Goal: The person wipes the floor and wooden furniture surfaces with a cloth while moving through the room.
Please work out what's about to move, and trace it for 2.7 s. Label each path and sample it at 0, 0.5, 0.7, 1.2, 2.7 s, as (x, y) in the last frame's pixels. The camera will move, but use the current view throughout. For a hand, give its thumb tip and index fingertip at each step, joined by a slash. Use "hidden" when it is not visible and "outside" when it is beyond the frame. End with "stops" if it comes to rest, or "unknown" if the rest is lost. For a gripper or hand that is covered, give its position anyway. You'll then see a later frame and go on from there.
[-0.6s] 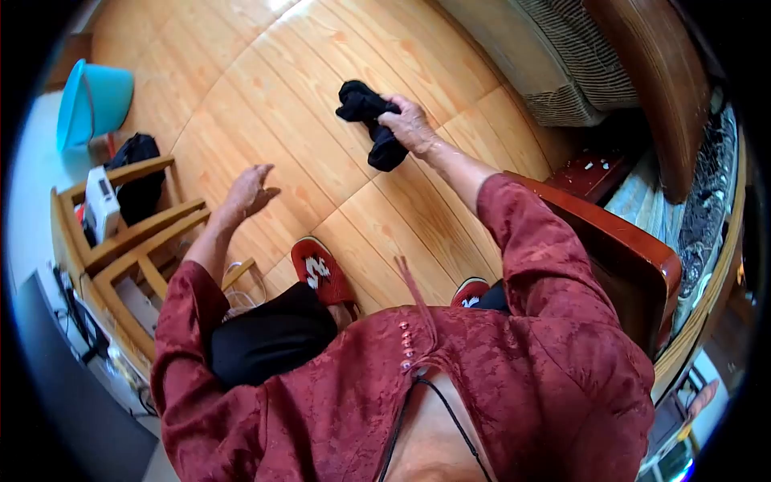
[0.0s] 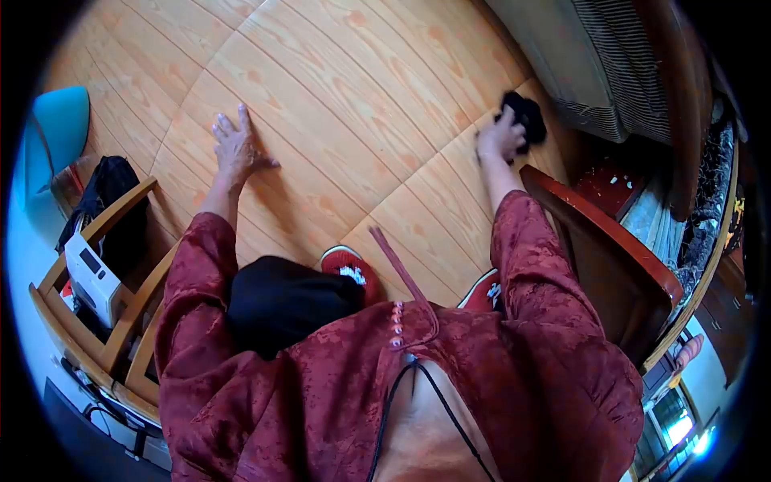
black cloth: (523, 120) (395, 112) (455, 197) (301, 94) outside
right hand: (491, 125)/(506, 109) (421, 124)/(411, 93) (458, 213)/(476, 183) (319, 89)/(322, 65) outside

